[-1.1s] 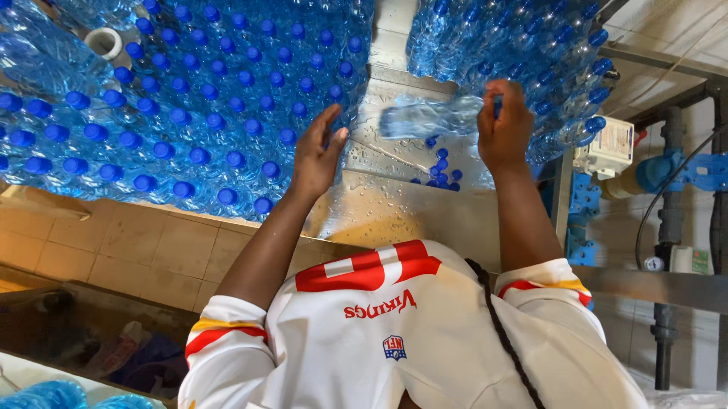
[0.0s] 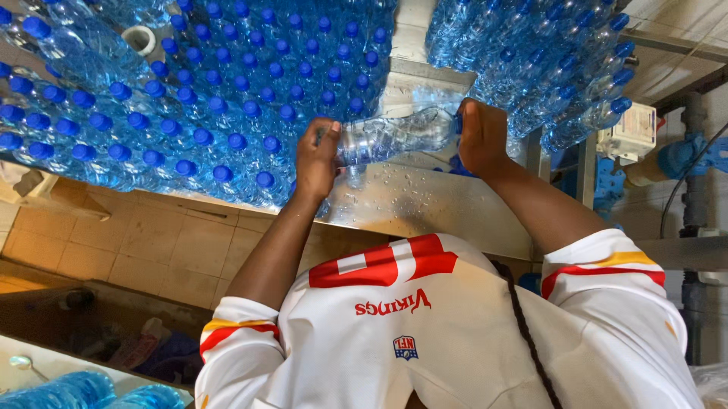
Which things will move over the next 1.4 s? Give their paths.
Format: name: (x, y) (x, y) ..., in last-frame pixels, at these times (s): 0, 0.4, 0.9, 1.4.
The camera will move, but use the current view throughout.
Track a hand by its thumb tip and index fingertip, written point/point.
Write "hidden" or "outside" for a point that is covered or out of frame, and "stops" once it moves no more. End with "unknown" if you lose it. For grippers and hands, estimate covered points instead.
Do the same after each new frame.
clear plastic water bottle with blue cap: (398, 134) (394, 161) (333, 183) (346, 181)
left hand: (336, 128)/(342, 134) (372, 201)/(364, 163) (339, 203)/(347, 137) (349, 193)/(353, 165)
right hand: (477, 111)/(465, 132) (417, 141)/(421, 135) (323, 186)/(328, 163) (479, 159)/(481, 146)

